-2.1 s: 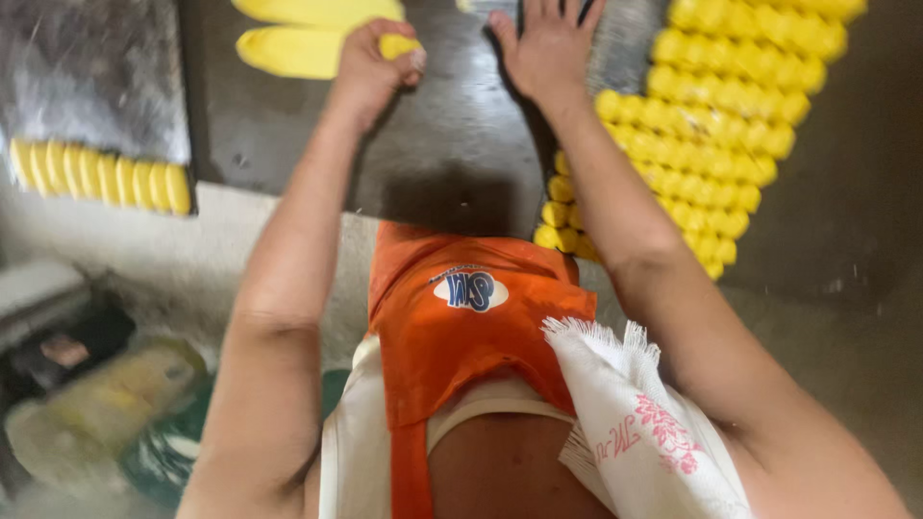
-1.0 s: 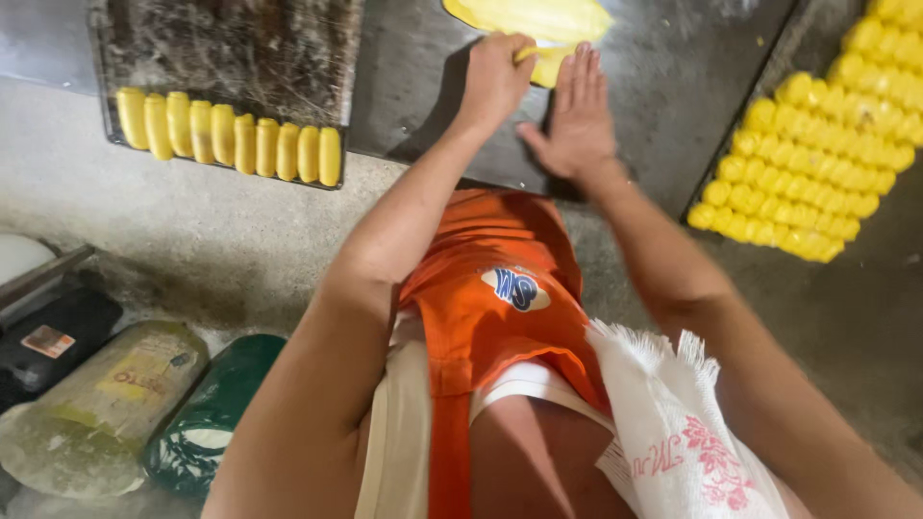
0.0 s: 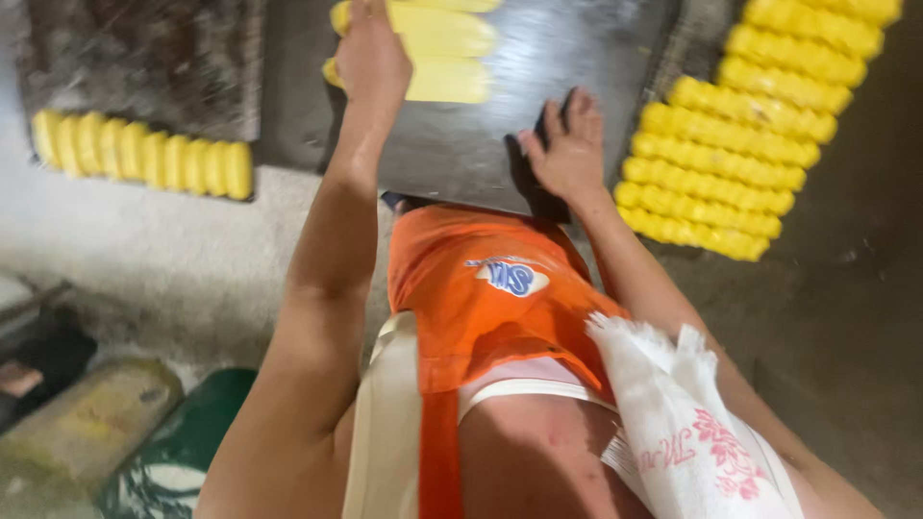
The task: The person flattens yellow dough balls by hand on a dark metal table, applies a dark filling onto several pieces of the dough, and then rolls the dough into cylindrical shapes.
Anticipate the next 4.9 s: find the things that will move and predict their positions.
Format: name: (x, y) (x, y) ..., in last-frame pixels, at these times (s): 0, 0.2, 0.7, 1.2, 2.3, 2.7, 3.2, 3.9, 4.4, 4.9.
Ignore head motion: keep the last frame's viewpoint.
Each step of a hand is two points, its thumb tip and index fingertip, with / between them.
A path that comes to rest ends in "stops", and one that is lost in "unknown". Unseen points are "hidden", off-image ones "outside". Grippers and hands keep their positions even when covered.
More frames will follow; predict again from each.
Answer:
yellow dough piece: hidden hidden (568, 18) (412, 116) (410, 95) (407, 86) (392, 104) (335, 108) stops
yellow dough piece: hidden hidden hidden hidden hidden hidden hidden hidden (402, 107) (363, 132)
yellow dough piece: (425, 29) (449, 19) (449, 19) (449, 19) (449, 19) (449, 19) (449, 19) (449, 19) (449, 19) hidden
left hand: (393, 44)/(383, 12) (572, 55)/(588, 16) (581, 35)/(572, 18) (413, 113)/(410, 98) (394, 88)/(390, 78) (357, 81)/(347, 70) (327, 86)/(317, 74) (578, 116)/(581, 100) (405, 104)/(395, 85) (355, 126)/(345, 111)
right hand: (528, 135)/(561, 91) (667, 136)/(711, 110) (649, 83)/(688, 44) (543, 18)/outside (393, 151)/(432, 88) (333, 154)/(369, 83) (424, 164)/(454, 103) (620, 151)/(668, 126) (516, 34)/outside (462, 36)/outside

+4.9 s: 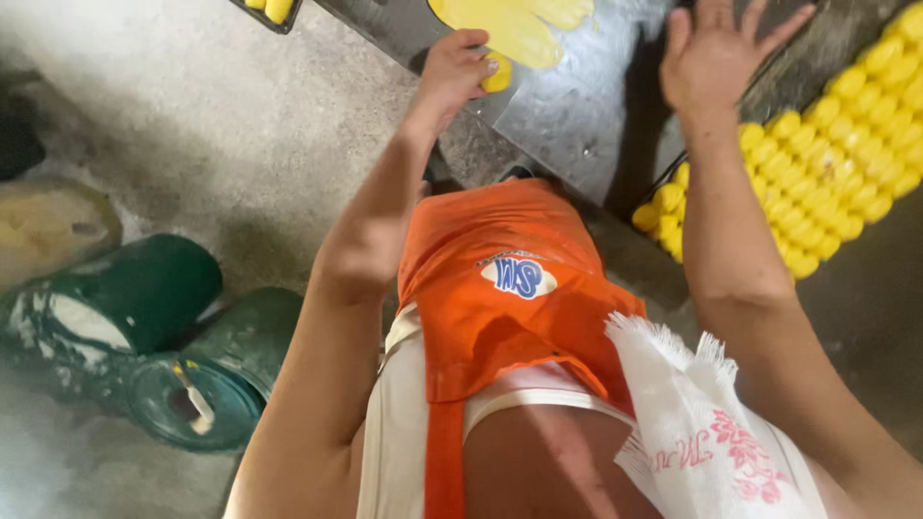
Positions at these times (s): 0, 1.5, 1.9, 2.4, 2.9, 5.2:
yellow dough piece: (505, 29) (505, 29) (505, 29) (505, 29) (469, 13) (529, 95)
yellow dough piece: (495, 72) (395, 68) (396, 59) (384, 31) (516, 131) (516, 131)
left hand: (492, 62)/(485, 39) (425, 67)/(425, 55) (411, 61)/(410, 47) (367, 14)/outside outside (402, 186)/(376, 155)
right hand: (677, 25)/outside (395, 137)/(457, 85) (407, 139)/(468, 79) (420, 140)/(454, 66) (450, 64)/(510, 36) outside

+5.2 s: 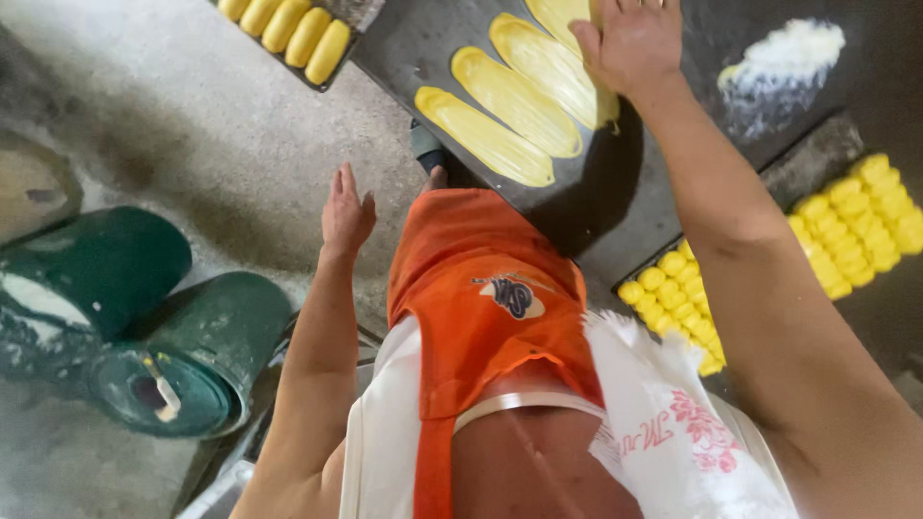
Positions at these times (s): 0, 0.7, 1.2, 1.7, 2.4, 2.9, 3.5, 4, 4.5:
left hand: (372, 203)/(345, 171) (387, 200)/(372, 189) (393, 205)/(379, 198) (388, 203)/(375, 196) (395, 201)/(385, 192) (392, 200)/(378, 194) (398, 203)/(390, 193) (399, 208)/(392, 201) (385, 208)/(377, 203)
right hand: (574, 31)/outside (683, 32)/(672, 17) (606, 79)/(617, 29) (708, 63)/(742, 9) (521, 123)/(528, 73) (567, 154)/(584, 97) (721, 14)/(717, 7) (499, 156)/(502, 107) (540, 187)/(546, 132)

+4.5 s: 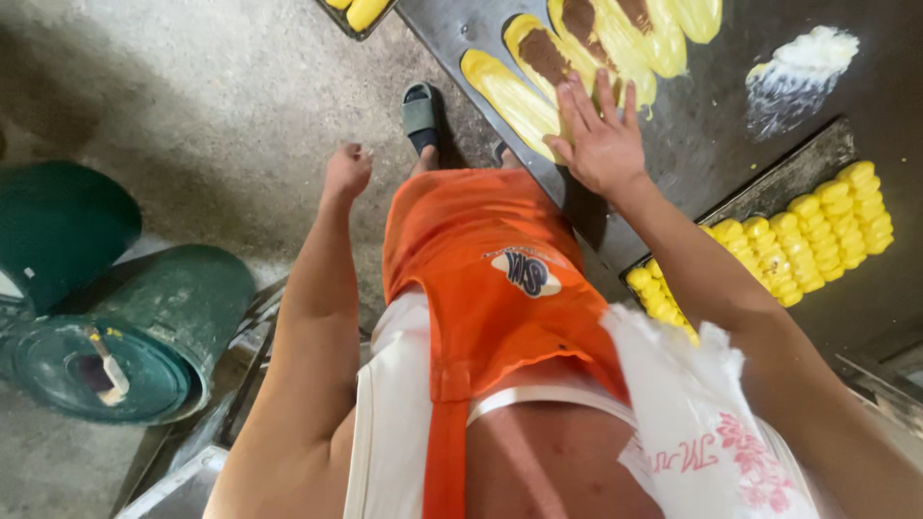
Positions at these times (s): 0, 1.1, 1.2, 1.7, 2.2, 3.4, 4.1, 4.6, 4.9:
yellow dough piece: (513, 102) (513, 102) (513, 102) (507, 103) (491, 109) hidden hidden hidden hidden
left hand: (364, 152)/(355, 146) (373, 125)/(360, 105) (393, 117)/(376, 82) (484, 127)/(499, 77) (533, 147)/(515, 101) (510, 107)/(494, 61) outside outside outside

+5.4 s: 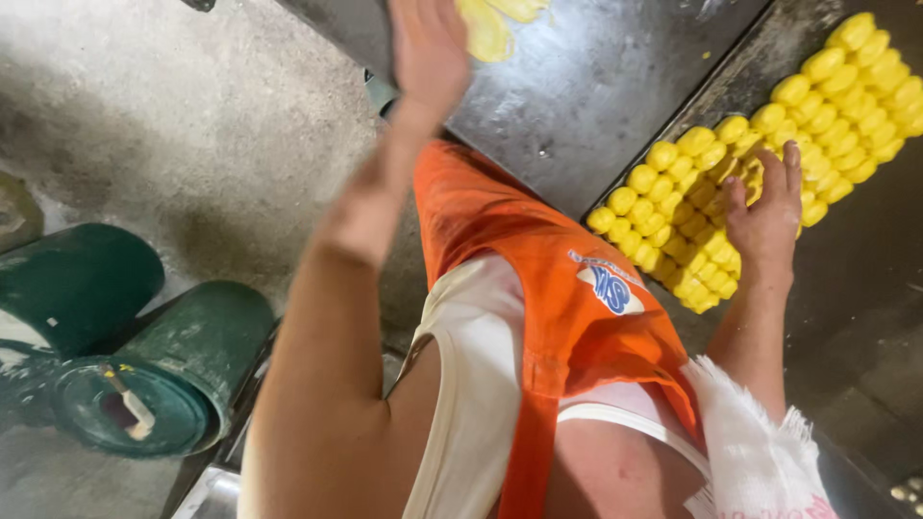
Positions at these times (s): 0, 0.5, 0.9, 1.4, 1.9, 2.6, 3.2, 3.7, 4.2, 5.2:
yellow dough piece: (516, 7) (516, 7) (516, 7) (516, 7) (516, 7) outside outside outside outside outside
yellow dough piece: (479, 29) (485, 30) (491, 31) outside outside stops
left hand: (484, 42)/(475, 12) (538, 73)/(506, 18) (496, 12)/outside outside outside (563, 15)/outside outside outside unknown
right hand: (734, 181)/(763, 155) (731, 182)/(762, 155) (721, 179)/(752, 153) (699, 173)/(729, 148) (699, 203)/(729, 181) (719, 202)/(751, 177) (698, 192)/(764, 186) (634, 186)/(696, 159) (637, 180)/(698, 162) (651, 173)/(714, 142)

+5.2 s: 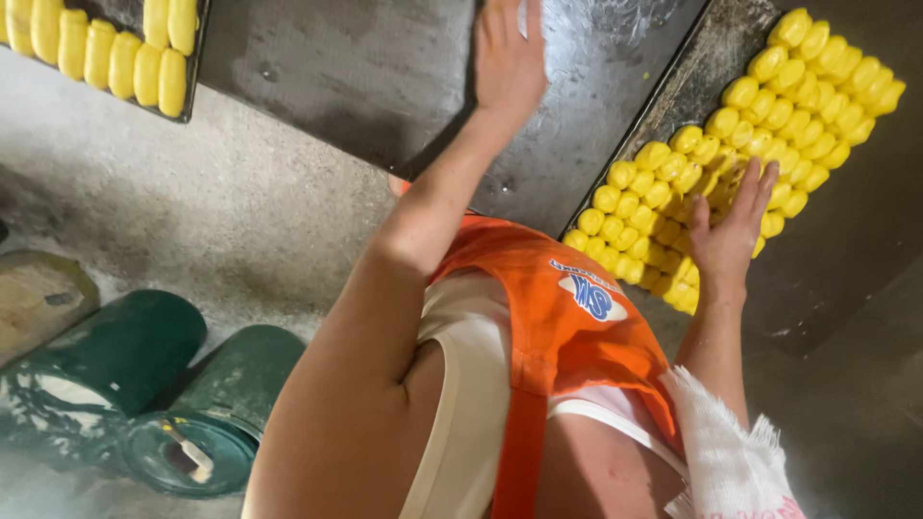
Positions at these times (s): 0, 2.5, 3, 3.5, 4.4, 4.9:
right hand: (698, 198)/(758, 159) (694, 145)/(748, 98) (682, 141)/(735, 92) (690, 125)/(746, 72) (746, 192)/(759, 191) (768, 162)/(805, 150)

